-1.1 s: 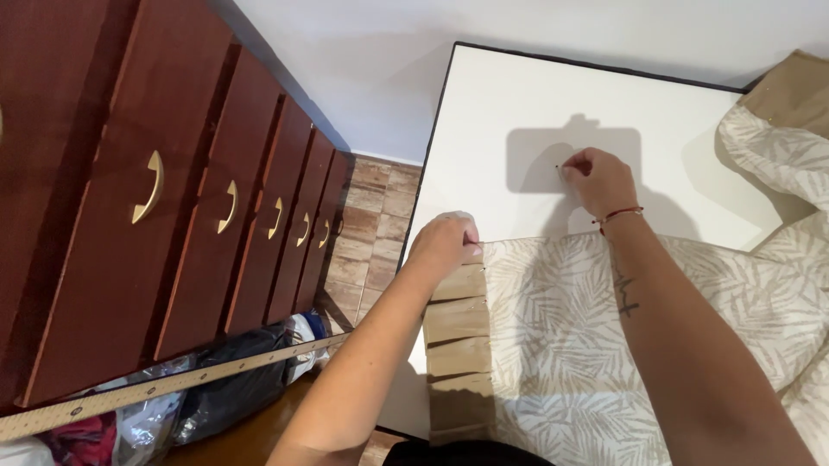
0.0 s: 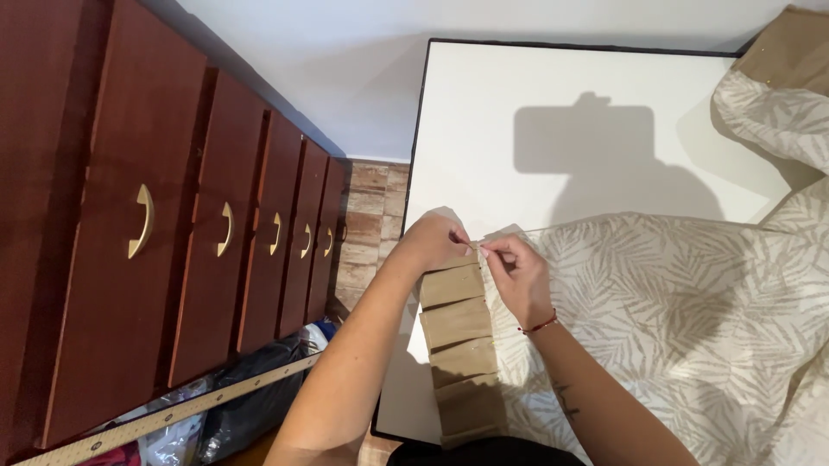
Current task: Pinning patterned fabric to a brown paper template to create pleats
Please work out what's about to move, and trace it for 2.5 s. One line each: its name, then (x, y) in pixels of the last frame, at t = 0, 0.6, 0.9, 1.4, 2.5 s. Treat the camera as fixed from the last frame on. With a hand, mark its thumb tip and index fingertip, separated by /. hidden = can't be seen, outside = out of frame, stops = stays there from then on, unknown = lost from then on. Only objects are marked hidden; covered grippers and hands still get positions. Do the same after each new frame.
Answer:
right hand: (484, 248)/(483, 246) (479, 253)/(478, 247) (485, 251)/(482, 245) (486, 251)/(484, 246) (559, 275)/(556, 251)

